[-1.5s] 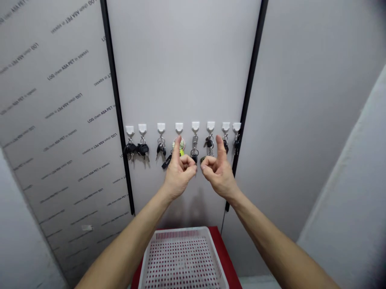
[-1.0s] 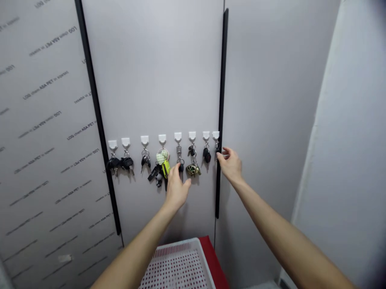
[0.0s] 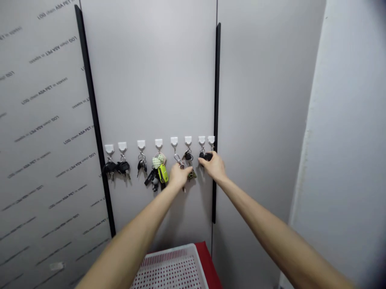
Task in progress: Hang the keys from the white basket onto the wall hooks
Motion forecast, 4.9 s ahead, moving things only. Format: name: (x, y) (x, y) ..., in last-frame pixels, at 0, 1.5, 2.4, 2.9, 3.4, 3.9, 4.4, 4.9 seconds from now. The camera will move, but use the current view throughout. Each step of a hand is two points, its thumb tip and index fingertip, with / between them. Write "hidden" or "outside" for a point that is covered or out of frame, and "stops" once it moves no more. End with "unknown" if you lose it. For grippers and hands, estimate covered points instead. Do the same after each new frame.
key bunch with neon yellow tag and pale ball: (157, 172) (157, 172) (158, 170) (157, 215) (159, 277) stops
keys on silver carabiner: (179, 162) (167, 259) outside stops
keys with brass ornament: (189, 165) (173, 280) outside stops
black-headed keys on ring: (109, 169) (109, 169) (109, 169) (109, 169) (109, 169) (108, 167) (96, 170) outside
black-headed keys on ring: (123, 168) (123, 168) (123, 168) (123, 168) (123, 168) (122, 161) (124, 185) (184, 275)
black and silver keys on ring: (142, 165) (142, 165) (140, 159) (143, 215) hidden hidden hidden hidden
keys with black oval fob: (202, 158) (182, 248) (174, 266) stops
black-headed keys on ring: (209, 156) hidden outside stops
left hand: (191, 167)/(186, 165) (172, 268)/(175, 261) (140, 164)/(134, 155) (141, 214)/(149, 210) (109, 198)/(103, 186) (103, 167)/(106, 168) (93, 164)/(97, 159) (139, 287)/(148, 280)
right hand: (200, 158)/(204, 153) (177, 251)/(176, 255) (162, 154)/(160, 156) (155, 198)/(156, 202) (130, 198)/(131, 193) (121, 156)/(119, 156) (128, 178)/(122, 179) (183, 269)/(178, 278)

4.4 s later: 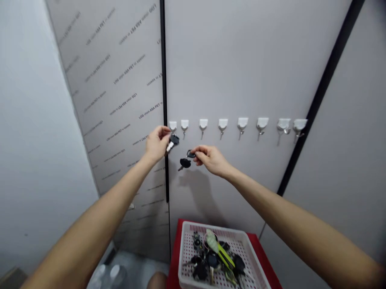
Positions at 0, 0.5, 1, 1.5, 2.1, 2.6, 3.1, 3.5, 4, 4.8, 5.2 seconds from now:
key bunch with neon yellow tag and pale ball: (218, 250) (218, 250) (218, 250) (218, 250) (217, 234) (255, 186) (300, 157) (296, 161) stops
keys on silver carabiner: (198, 242) (198, 242) (198, 242) (198, 242) (198, 242) (198, 242) (198, 242) (198, 242) (198, 242) (213, 245) (216, 242)
black-headed keys on ring: (173, 141) (202, 255) (205, 257) stops
black-headed keys on ring: (186, 161) (237, 256) (237, 260) stops
left hand: (168, 136)/(170, 132) (200, 247)/(207, 246) (205, 135)/(218, 160) (211, 173)/(215, 194) (211, 218)/(211, 222) (257, 189)/(254, 181) (287, 156)/(285, 148) (274, 174)/(269, 162) (214, 243)/(216, 235) (207, 248)/(214, 247) (216, 229)/(216, 231)
right hand: (196, 154)/(190, 154) (244, 253)/(237, 257) (242, 138)/(234, 161) (218, 177)/(223, 197) (216, 222)/(218, 224) (269, 167)/(268, 169) (319, 135)/(322, 137) (322, 144)/(319, 142) (241, 256)/(234, 250) (224, 252)/(218, 246) (218, 238)/(213, 234)

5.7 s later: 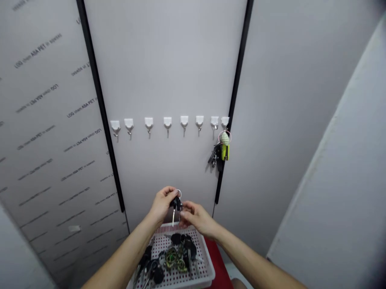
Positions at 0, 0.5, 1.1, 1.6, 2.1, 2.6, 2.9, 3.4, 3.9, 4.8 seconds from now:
keys on silver carabiner: (176, 206) (213, 153) (214, 149) (211, 151) stops
black-headed keys on ring: (190, 248) (190, 248) (190, 248) (187, 246) (184, 244) (182, 214) (188, 174) (195, 137) (197, 143) (197, 143)
keys with black oval fob: (177, 239) (177, 239) (177, 239) (177, 239) (177, 239) (177, 239) (177, 239) (177, 239) (177, 239) (180, 194)
left hand: (179, 191)/(177, 194) (212, 149)/(212, 151) (204, 157)/(205, 155) (165, 240)/(169, 234) (171, 248)/(176, 235) (174, 209)/(177, 203) (192, 178)/(193, 171) (196, 140)/(198, 139) (171, 235)/(173, 232) (183, 189)/(187, 190)
right hand: (181, 212)/(180, 209) (220, 134)/(221, 135) (225, 133)/(220, 129) (184, 243)/(179, 238) (185, 238)/(184, 239) (182, 205)/(187, 207) (190, 165)/(193, 167) (201, 131)/(200, 132) (193, 243)/(188, 239) (181, 182)/(182, 184)

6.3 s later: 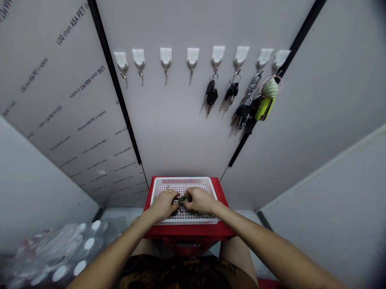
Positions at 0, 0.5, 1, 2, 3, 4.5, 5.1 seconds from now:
keys with brass ornament: (183, 201) (195, 175) (196, 171) (182, 148) (181, 86) (187, 102) (187, 102)
black and silver keys on ring: (172, 210) (172, 210) (172, 210) (172, 210) (172, 210) (173, 211) (172, 180)
left hand: (177, 206)/(181, 198) (187, 183)/(188, 174) (186, 173)/(185, 171) (178, 128)/(173, 124) (167, 91)/(163, 86) (163, 193)/(167, 192) (171, 181)/(174, 178)
right hand: (186, 203)/(187, 200) (195, 165)/(193, 170) (198, 160)/(196, 165) (189, 152)/(186, 152) (193, 66)/(193, 66) (175, 204)/(172, 209) (176, 172)/(174, 168)

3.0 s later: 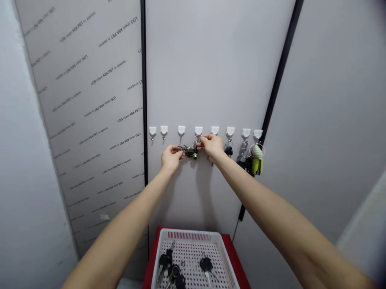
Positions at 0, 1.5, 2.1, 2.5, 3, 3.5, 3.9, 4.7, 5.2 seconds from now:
keys with brass ornament: (191, 150) (195, 158) stops
black and silver keys on ring: (177, 277) (179, 281) (180, 233) (178, 208) (179, 144) (180, 151) stops
black-headed keys on ring: (206, 266) (206, 266) (206, 266) (206, 266) (206, 266) (206, 266) (202, 266) (162, 142) (163, 147)
left hand: (182, 153)/(180, 150) (171, 250)/(175, 249) (180, 234)/(183, 230) (174, 208)/(178, 205) (177, 146)/(177, 143) (174, 228)/(177, 224) (184, 258)/(189, 250) (160, 145)/(160, 144) (164, 200)/(164, 195)
right hand: (199, 139)/(199, 140) (182, 269)/(179, 276) (186, 222)/(184, 218) (180, 204)/(180, 204) (184, 139)/(181, 137) (199, 231)/(193, 229) (204, 256)/(200, 262) (165, 137)/(162, 136) (171, 204)/(165, 202)

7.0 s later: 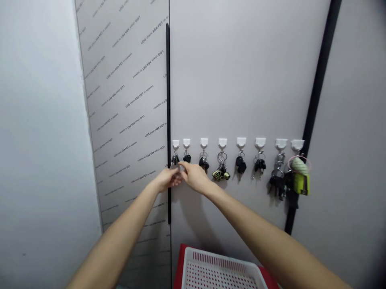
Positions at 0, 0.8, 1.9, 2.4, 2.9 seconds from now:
black-headed keys on ring: (176, 161) (176, 161) (179, 140) (183, 147) (178, 140)
black and silver keys on ring: (204, 163) (204, 163) (198, 145) (204, 210) outside
black-headed keys on ring: (187, 158) (187, 158) (174, 135) hidden hidden
left hand: (180, 169)/(180, 176) (225, 187)/(206, 156) (179, 139)/(179, 142) (180, 146)/(181, 151) (178, 140)/(178, 144)
right hand: (183, 172)/(178, 164) (223, 186)/(237, 156) (204, 136)/(202, 138) (209, 203)/(205, 206) (229, 237)/(222, 237)

